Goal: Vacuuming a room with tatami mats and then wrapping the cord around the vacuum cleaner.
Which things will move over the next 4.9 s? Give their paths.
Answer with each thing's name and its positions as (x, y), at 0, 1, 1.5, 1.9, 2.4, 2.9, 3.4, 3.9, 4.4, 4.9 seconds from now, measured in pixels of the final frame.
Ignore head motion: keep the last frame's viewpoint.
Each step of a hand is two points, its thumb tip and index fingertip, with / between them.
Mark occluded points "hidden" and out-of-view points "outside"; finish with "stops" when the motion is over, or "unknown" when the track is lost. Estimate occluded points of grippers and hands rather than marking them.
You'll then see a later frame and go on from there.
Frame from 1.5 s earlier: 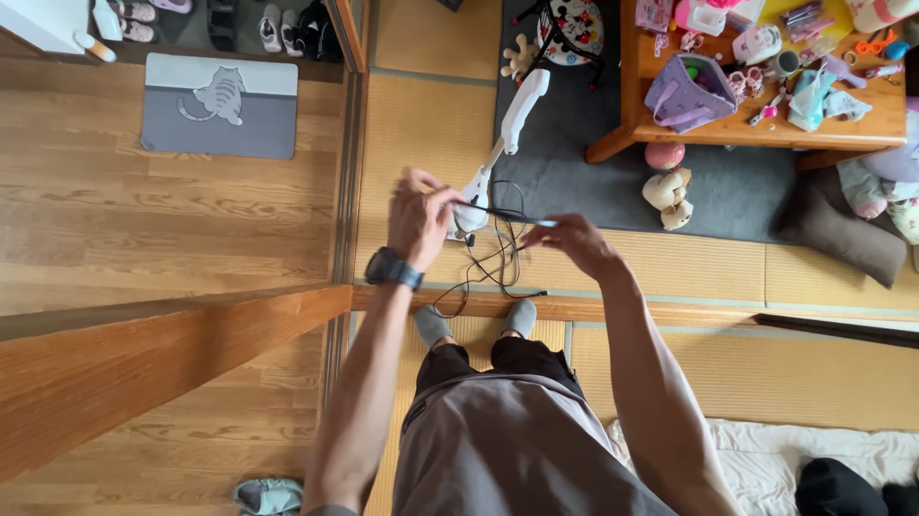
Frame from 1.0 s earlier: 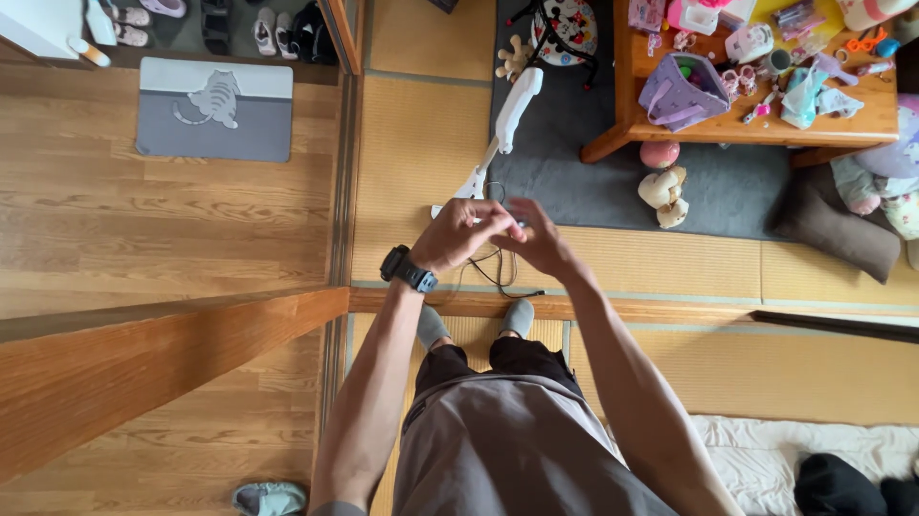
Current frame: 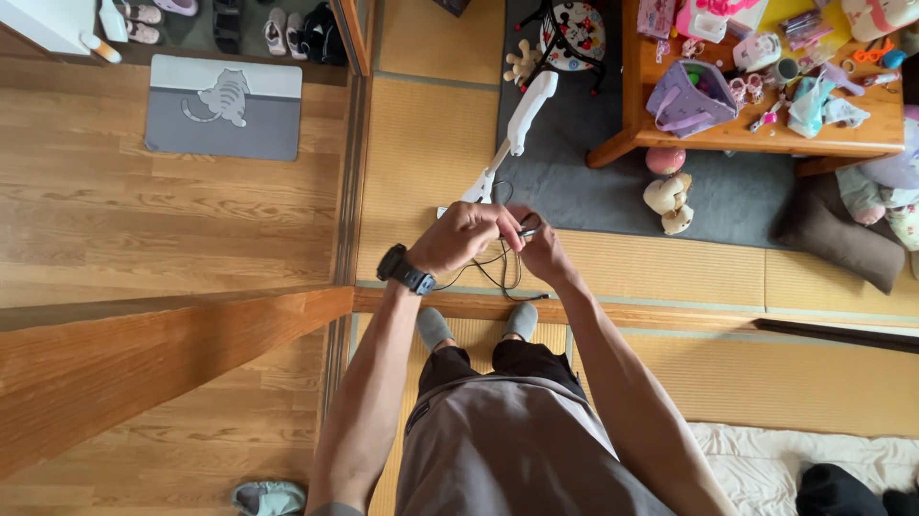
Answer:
black power cord: (504, 258) (472, 262) (411, 184) (497, 227) (525, 210) (496, 220) (496, 209) (500, 216) (508, 220) (509, 206)
left hand: (499, 231)/(514, 243) (502, 210)/(486, 240) (243, 138)/(253, 131) (433, 172)/(441, 175) (511, 147)/(511, 159) (458, 179)/(457, 177) (490, 198)/(487, 193) (487, 208)/(483, 204) (501, 219)/(496, 229) (544, 223)/(524, 218)
right hand: (505, 229)/(516, 210) (476, 249)/(490, 218) (573, 210)/(574, 211) (511, 198)/(512, 186) (470, 245)/(469, 231) (502, 249)/(502, 249) (489, 234)/(489, 240) (488, 225)/(487, 225) (526, 217)/(522, 225) (538, 187)/(529, 185)

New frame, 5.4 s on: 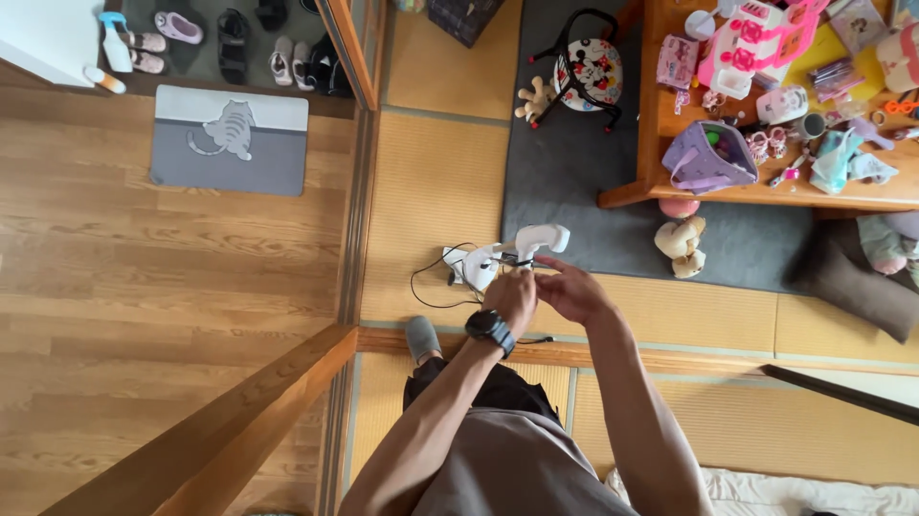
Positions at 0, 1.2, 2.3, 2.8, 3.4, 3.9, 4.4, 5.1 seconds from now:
white stick vacuum cleaner: (503, 254) (503, 254) (505, 249) (506, 231) (578, 245) (578, 232) (548, 238) (530, 275)
black power cord: (495, 265) (503, 273) (510, 289) (504, 265) (537, 258) (542, 266) (504, 342) (520, 308)
left hand: (529, 284)/(524, 284) (486, 265)/(486, 261) (490, 281)/(489, 280) (496, 293)/(494, 298) (538, 335)/(528, 347) (527, 359)/(510, 356) (525, 270)/(530, 264) (543, 284)/(527, 259)
right hand: (543, 271)/(533, 257) (517, 275)/(529, 259) (524, 242)/(500, 260) (520, 240)/(512, 224) (597, 228)/(587, 228) (592, 214)/(584, 214) (541, 251)/(528, 245) (549, 277)/(528, 233)

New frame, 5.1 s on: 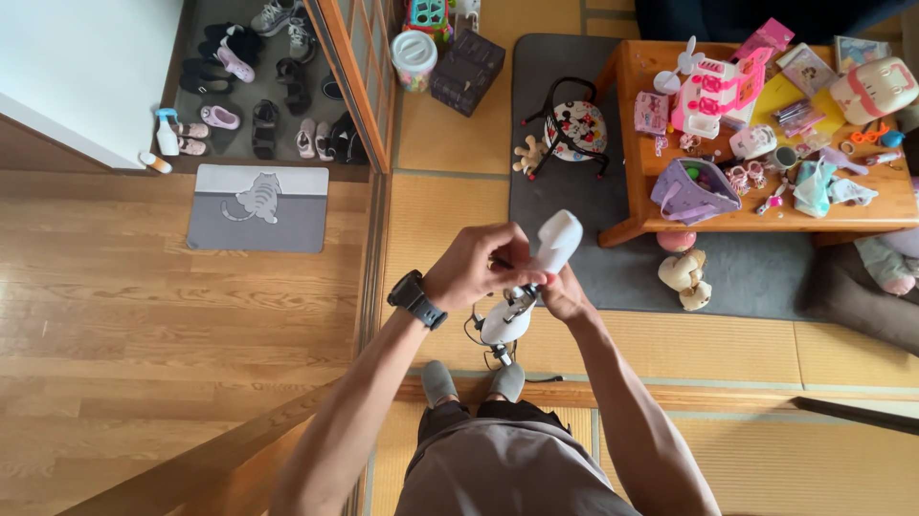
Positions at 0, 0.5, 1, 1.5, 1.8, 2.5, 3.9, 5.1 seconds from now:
white stick vacuum cleaner: (528, 287) (586, 272) (611, 274) (608, 266) (604, 253) (577, 254) (617, 288) (638, 250)
black power cord: (517, 304) (556, 281) (575, 273) (582, 264) (578, 257) (553, 260) (591, 274) (617, 245)
left hand: (535, 280)/(519, 262) (490, 301)/(489, 308) (480, 295)/(479, 310) (544, 324)/(539, 353) (528, 354)/(527, 371) (554, 303)/(559, 286) (483, 295)/(488, 308) (513, 363)/(505, 385)
right hand: (543, 283)/(525, 254) (651, 269)/(585, 246) (702, 254)/(637, 241) (680, 242)/(627, 238) (649, 226)/(659, 227) (584, 246)/(600, 239) (712, 289)/(624, 285) (707, 232)/(693, 229)

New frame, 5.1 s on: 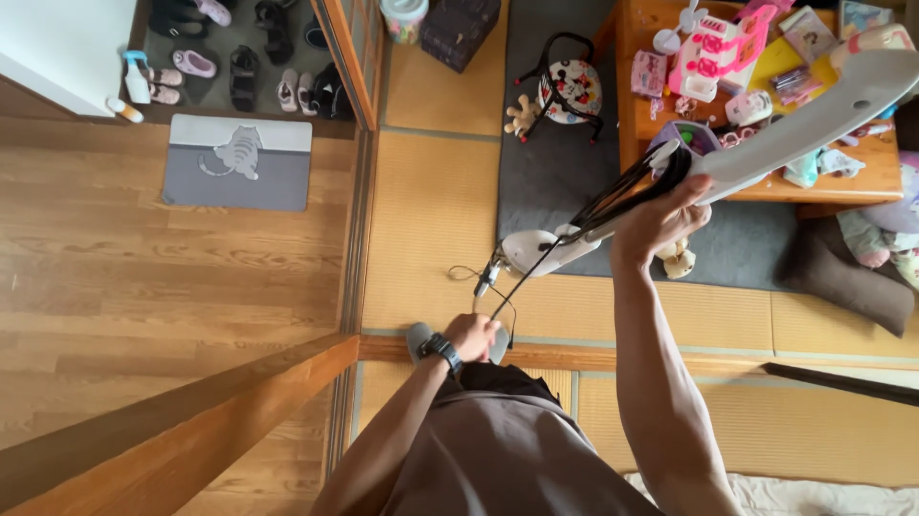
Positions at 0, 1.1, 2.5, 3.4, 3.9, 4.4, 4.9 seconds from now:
white stick vacuum cleaner: (632, 205) (591, 214) (659, 230) (654, 224) (630, 222) (629, 218) (591, 227)
black power cord: (610, 205) (541, 283) (638, 223) (645, 218) (616, 211) (618, 208) (567, 226)
left hand: (500, 322)/(491, 343) (587, 227)/(595, 214) (477, 251)/(476, 261) (530, 274)/(524, 281) (542, 303)/(527, 311) (494, 333)/(480, 342) (563, 267)/(558, 269)
right hand: (703, 187)/(688, 187) (607, 204)/(582, 202) (833, 219)/(698, 244) (791, 206)/(693, 203) (709, 214)/(691, 208) (697, 207)/(690, 205) (606, 230)/(595, 207)

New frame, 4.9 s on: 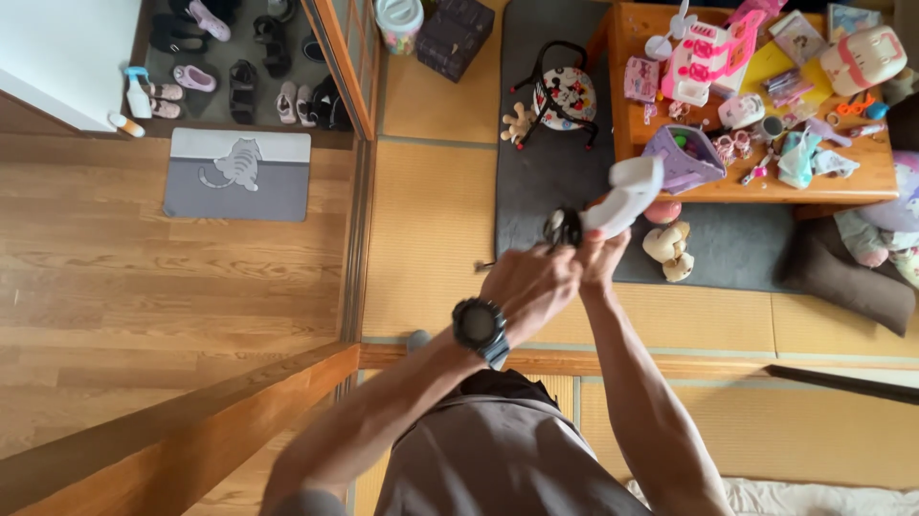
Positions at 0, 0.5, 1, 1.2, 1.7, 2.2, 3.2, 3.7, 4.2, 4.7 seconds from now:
white stick vacuum cleaner: (586, 229) (552, 265) (573, 272) (601, 258) (620, 242) (592, 226) (540, 266) (536, 260) (530, 253) (526, 243)
black power cord: (561, 229) (543, 271) (565, 274) (585, 256) (601, 230) (572, 221) (531, 266) (527, 261) (524, 256) (520, 248)
left hand: (558, 270)/(554, 272) (572, 248)/(564, 204) (481, 255)/(469, 268) (469, 263)/(462, 281) (526, 284)/(523, 289) (517, 338)/(508, 355) (539, 249)/(529, 234) (499, 248)/(513, 249) (520, 267)/(515, 259) (508, 267)/(505, 241)
right hand: (601, 233)/(589, 209) (586, 256)/(564, 225) (648, 267)/(581, 239) (690, 257)/(616, 229) (703, 241)/(646, 221) (619, 207)/(602, 226) (570, 260)/(543, 246) (590, 243)/(541, 231) (583, 240)/(532, 228) (568, 233)/(523, 220)

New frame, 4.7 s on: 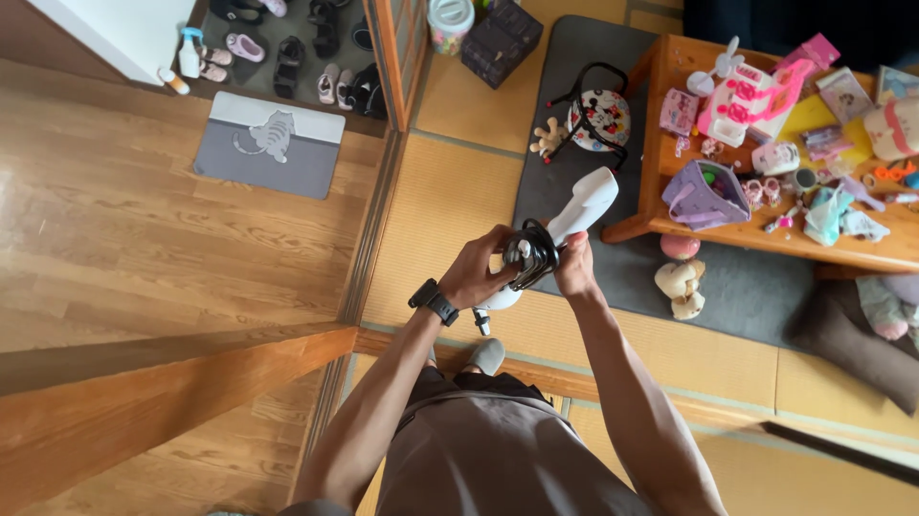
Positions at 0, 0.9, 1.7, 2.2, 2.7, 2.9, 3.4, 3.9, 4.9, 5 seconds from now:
white stick vacuum cleaner: (540, 249) (423, 341) outside outside outside outside outside outside outside outside
black power cord: (533, 252) (414, 354) outside outside outside outside outside outside outside outside
left hand: (518, 269)/(520, 244) (381, 364)/(405, 322) outside outside outside outside outside outside outside outside
right hand: (583, 244)/(540, 227) (451, 323)/(421, 305) (239, 487)/(216, 470) outside outside outside outside outside outside outside

